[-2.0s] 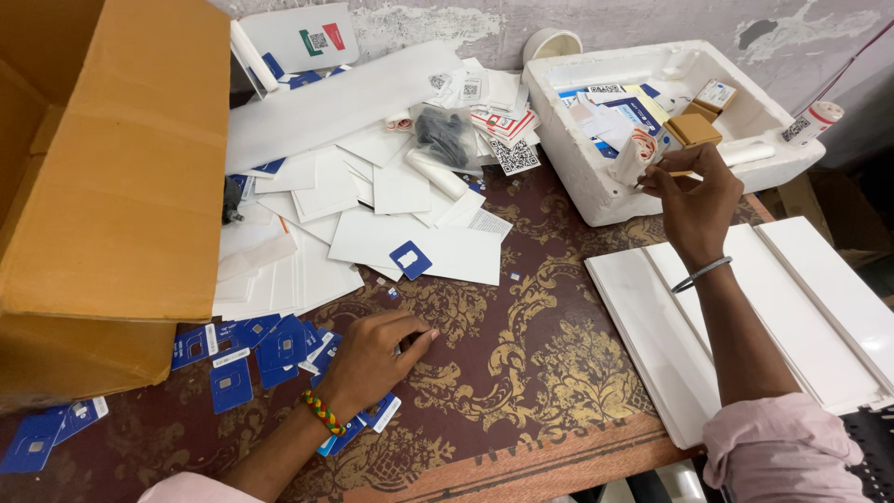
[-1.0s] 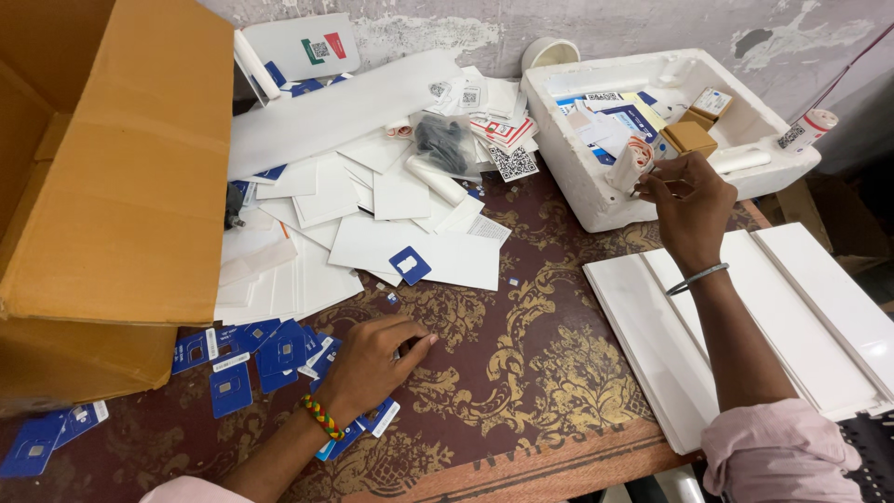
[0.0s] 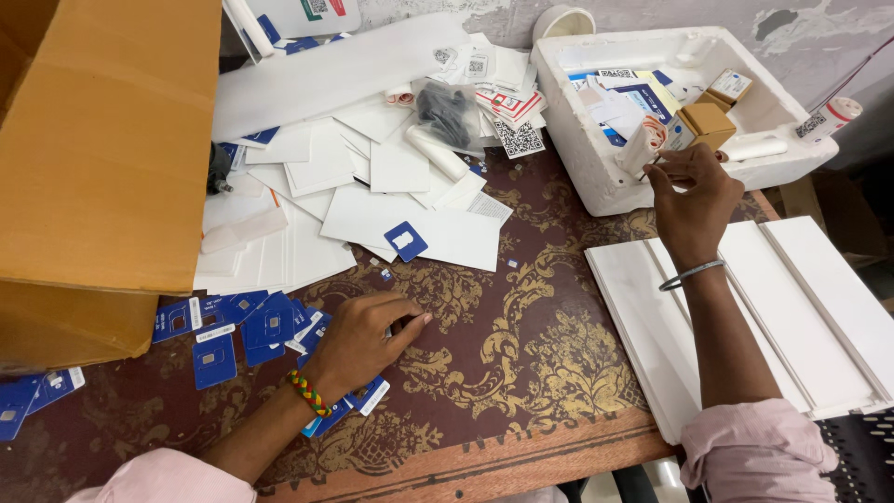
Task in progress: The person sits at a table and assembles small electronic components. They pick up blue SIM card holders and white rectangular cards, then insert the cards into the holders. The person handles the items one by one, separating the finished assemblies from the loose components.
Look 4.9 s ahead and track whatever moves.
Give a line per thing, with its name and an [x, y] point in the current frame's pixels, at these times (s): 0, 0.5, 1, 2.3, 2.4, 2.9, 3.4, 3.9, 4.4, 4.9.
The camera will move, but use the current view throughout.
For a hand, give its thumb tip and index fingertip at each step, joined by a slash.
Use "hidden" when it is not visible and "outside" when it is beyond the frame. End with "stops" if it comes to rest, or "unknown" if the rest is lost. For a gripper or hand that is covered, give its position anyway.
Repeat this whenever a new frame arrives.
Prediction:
thin dark stick: [651, 166] [647, 171] hidden [639, 178] [636, 179] [640, 186] hidden hidden hidden hidden
right hand: [648, 166]/[666, 164] [643, 168]/[659, 168] [644, 176]/[684, 155] [648, 174]/[649, 169] [644, 174]/[650, 176] [646, 181]/[651, 186] [651, 173]/[656, 182] [643, 169]/[641, 181] [640, 172]/[646, 183] [668, 170]/[670, 194]

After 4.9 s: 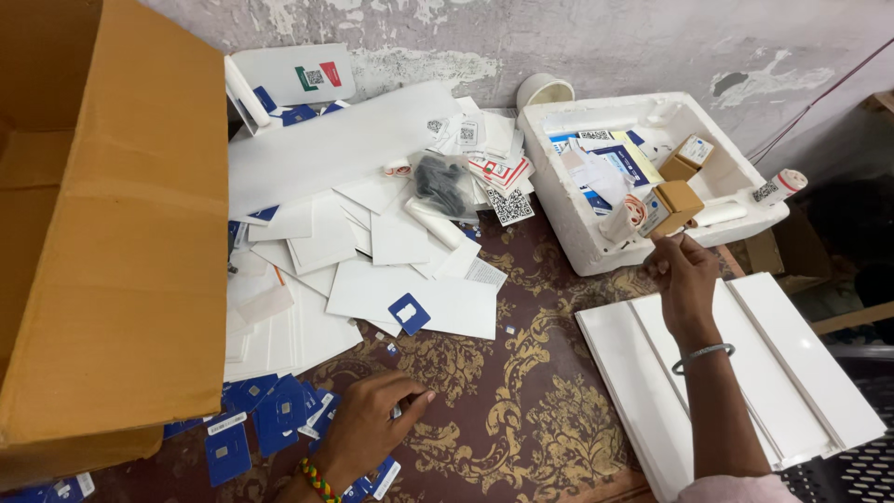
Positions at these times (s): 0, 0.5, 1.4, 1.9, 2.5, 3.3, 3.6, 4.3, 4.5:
thin dark stick: hidden hidden [632, 238] [594, 284] [546, 342] [483, 319] stops
blue SIM card holder with white label: [377, 484] [377, 484] [377, 484] [377, 484] [377, 484] [377, 484] [391, 466] [455, 409] [451, 411]
left hand: [427, 397]/[419, 398] [422, 409]/[419, 407] [424, 410]/[417, 407] [424, 410]/[418, 410] [406, 385]/[401, 387] [344, 356]/[342, 356] [353, 360]/[345, 361] [434, 417]/[436, 399] [423, 405]/[428, 391]
right hand: [657, 232]/[659, 255] [627, 236]/[636, 230] [638, 230]/[652, 237] [641, 255]/[641, 245] [540, 347]/[539, 311] outside/[385, 394] [369, 501]/[366, 435] [450, 402]/[459, 386] [461, 393]/[462, 380]

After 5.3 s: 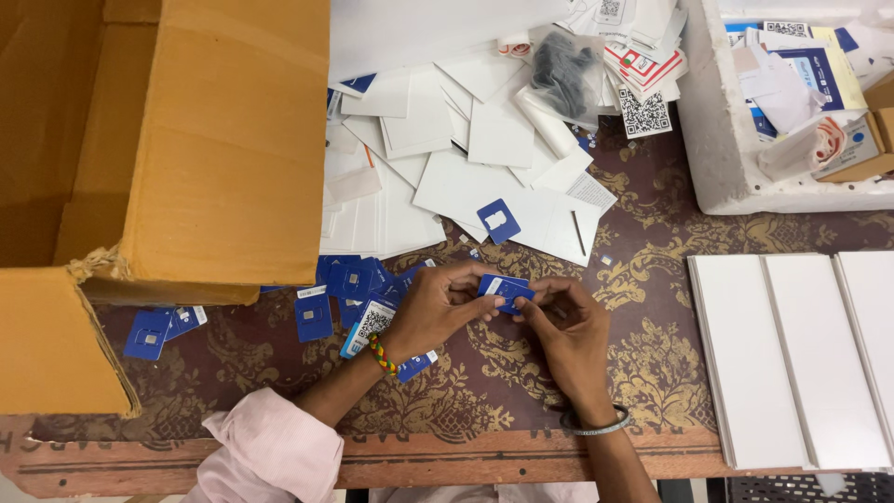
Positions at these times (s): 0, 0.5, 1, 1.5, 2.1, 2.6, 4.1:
blue SIM card holder with white label: [506, 292] [504, 297] [500, 283] [492, 267] [497, 270] [493, 274] [496, 281]
blue SIM card holder: [493, 285] [484, 279] [487, 260] [502, 246] stops
tiny SIM chip: [606, 260] [603, 261] [570, 269] [521, 269] [524, 268] hidden hidden
left hand: [498, 302]/[500, 281] [497, 300]/[498, 259] [494, 293]/[493, 265] [492, 283]/[482, 253] [492, 279]/[494, 252] [497, 291]/[497, 251] [497, 297]/[502, 261]
right hand: [525, 304]/[530, 285] [609, 270]/[617, 254] [572, 275]/[569, 266] [529, 279]/[524, 262] [534, 270]/[529, 259] [516, 279]/[512, 267] [510, 285]/[508, 285]

